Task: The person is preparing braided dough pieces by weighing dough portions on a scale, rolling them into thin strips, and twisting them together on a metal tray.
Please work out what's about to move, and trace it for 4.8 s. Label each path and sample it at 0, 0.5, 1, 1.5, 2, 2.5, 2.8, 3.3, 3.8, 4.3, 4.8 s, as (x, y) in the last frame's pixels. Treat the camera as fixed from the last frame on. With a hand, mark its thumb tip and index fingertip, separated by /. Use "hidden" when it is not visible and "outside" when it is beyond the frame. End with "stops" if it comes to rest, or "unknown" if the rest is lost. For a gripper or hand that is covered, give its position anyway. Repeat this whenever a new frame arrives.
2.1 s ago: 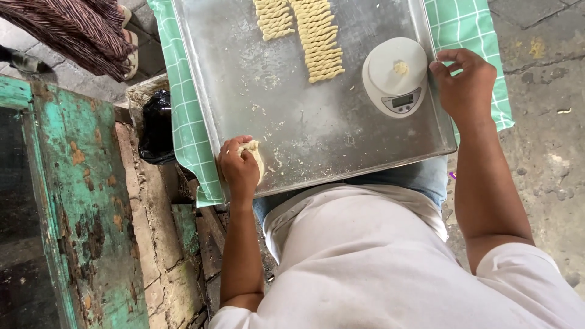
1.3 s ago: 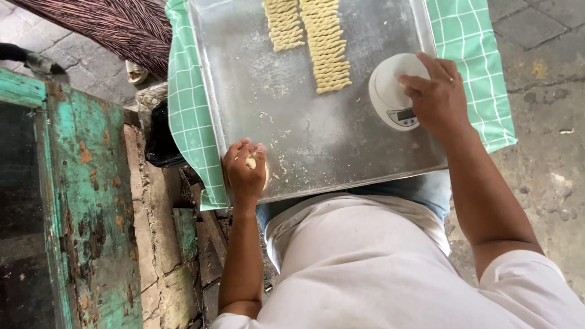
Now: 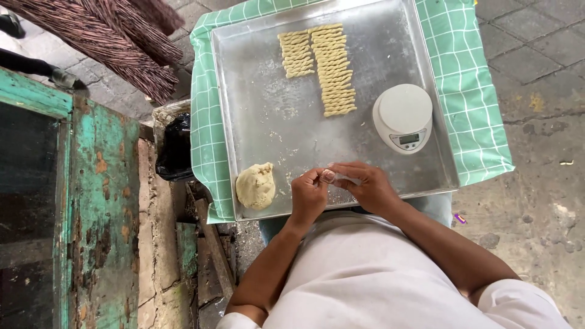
small piece of dough: (328, 175) (340, 178) (331, 184) (340, 180) (329, 187) (332, 188) (330, 187) (332, 185) (332, 181) (331, 184) (336, 189)
left hand: (330, 172)/(332, 175) (336, 178)/(347, 172) (329, 177)/(332, 186) (330, 177)/(346, 178) (332, 179)/(336, 184) (337, 186)/(340, 186) (331, 183)/(339, 180) (331, 181)/(339, 180) (328, 177)/(339, 180) (333, 178)/(337, 182) (329, 185)/(343, 184)
right hand: (334, 182)/(330, 166) (339, 172)/(336, 168) (327, 194)/(325, 175) (336, 180)/(331, 180) (330, 191)/(320, 175) (332, 189)/(322, 183) (331, 189)/(327, 181) (333, 183)/(327, 178) (331, 183)/(331, 177) (332, 188)/(324, 166) (333, 188)/(330, 182)

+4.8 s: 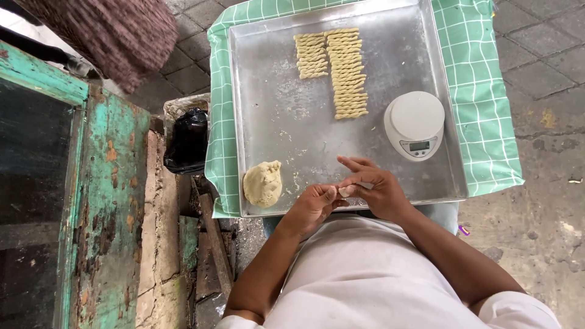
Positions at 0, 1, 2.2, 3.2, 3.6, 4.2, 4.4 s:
right hand: (342, 190)/(339, 184) (341, 192)/(332, 184) (338, 191)/(336, 174) (339, 195)/(337, 162) (340, 190)/(340, 180) (335, 195)/(331, 172) (337, 192)/(335, 175)

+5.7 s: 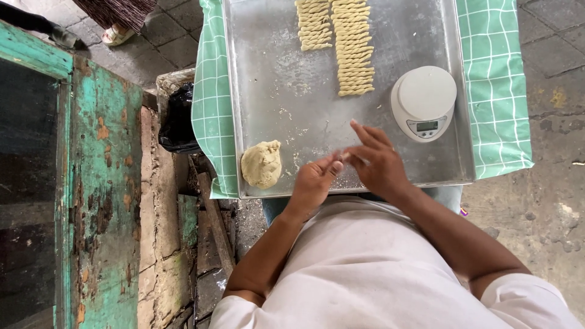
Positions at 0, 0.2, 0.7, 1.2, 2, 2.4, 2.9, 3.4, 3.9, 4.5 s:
small piece of dough: (344, 157) hidden hidden hidden hidden hidden hidden (307, 127) (314, 125) (318, 121)
left hand: (341, 162)/(341, 153) (305, 146)/(296, 133) (282, 135)/(271, 116) (281, 134)/(269, 118) (279, 136)/(269, 119) (278, 138)/(269, 117) (277, 137)/(270, 118) (303, 148)/(295, 127) (313, 140)/(309, 112) (313, 144)/(312, 117)
right hand: (344, 158)/(345, 153) (338, 144)/(336, 139) (282, 123)/(287, 89) (309, 158)/(315, 124) (318, 163)/(315, 134) (271, 101)/(273, 75) (279, 126)/(278, 96) (306, 128)/(302, 107) (318, 128)/(311, 106) (324, 137)/(319, 116)

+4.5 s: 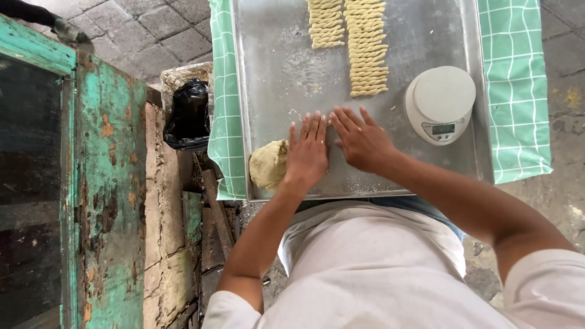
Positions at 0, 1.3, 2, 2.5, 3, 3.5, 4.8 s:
small piece of dough: (329, 122) (338, 130) (332, 132) (335, 132) (338, 135) (341, 137) (343, 144)
left hand: (324, 146)/(324, 118) (333, 161)/(332, 133) (328, 162)/(329, 133) (329, 160)/(330, 132) (335, 163)/(331, 136) (338, 166)/(332, 141) (339, 168)/(334, 143)
right hand: (335, 140)/(330, 117) (347, 155)/(344, 129) (338, 154)/(332, 130) (339, 152)/(338, 128) (343, 157)/(344, 133) (353, 162)/(352, 137) (345, 163)/(348, 139)

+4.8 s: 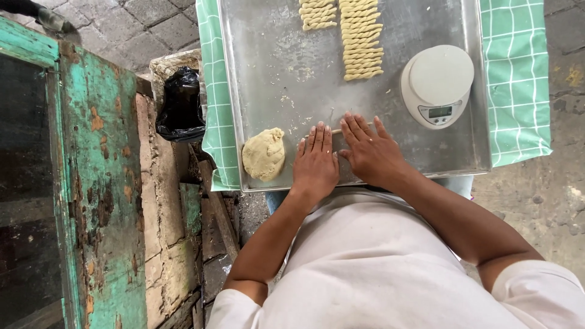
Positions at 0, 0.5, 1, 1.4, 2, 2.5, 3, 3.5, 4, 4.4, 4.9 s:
left hand: (333, 156)/(328, 130) (337, 157)/(328, 134) (338, 160)/(327, 137) (342, 168)/(338, 140) (340, 160)/(337, 134) (342, 161)/(336, 135) (347, 164)/(339, 139) (343, 165)/(338, 136) (341, 166)/(338, 137) (340, 164)/(338, 137) (343, 168)/(339, 140)
right hand: (340, 150)/(342, 125) (345, 157)/(351, 130) (350, 160)/(357, 134) (342, 162)/(342, 138) (344, 155)/(344, 133) (347, 156)/(349, 133) (350, 159)/(357, 135) (340, 157)/(340, 133) (342, 157)/(342, 137) stops

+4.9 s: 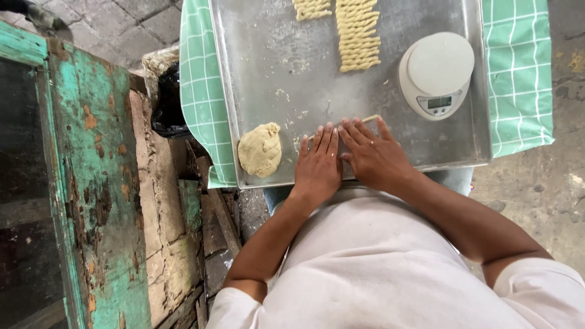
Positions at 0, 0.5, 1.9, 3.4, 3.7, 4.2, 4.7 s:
small piece of dough: (340, 128) (341, 130) (349, 131) (345, 138) (347, 138) stops
left hand: (340, 161)/(336, 132) (341, 163)/(336, 135) (353, 155)/(344, 133) (341, 146)/(336, 127) (339, 144)/(340, 125) (346, 131)/(347, 131) (343, 141)/(339, 145)
right hand: (340, 153)/(339, 130) (343, 156)/(344, 134) (357, 151)/(360, 129) (352, 152)/(349, 146) (352, 151)/(350, 145) (365, 147)/(364, 146) (364, 144)/(366, 141)

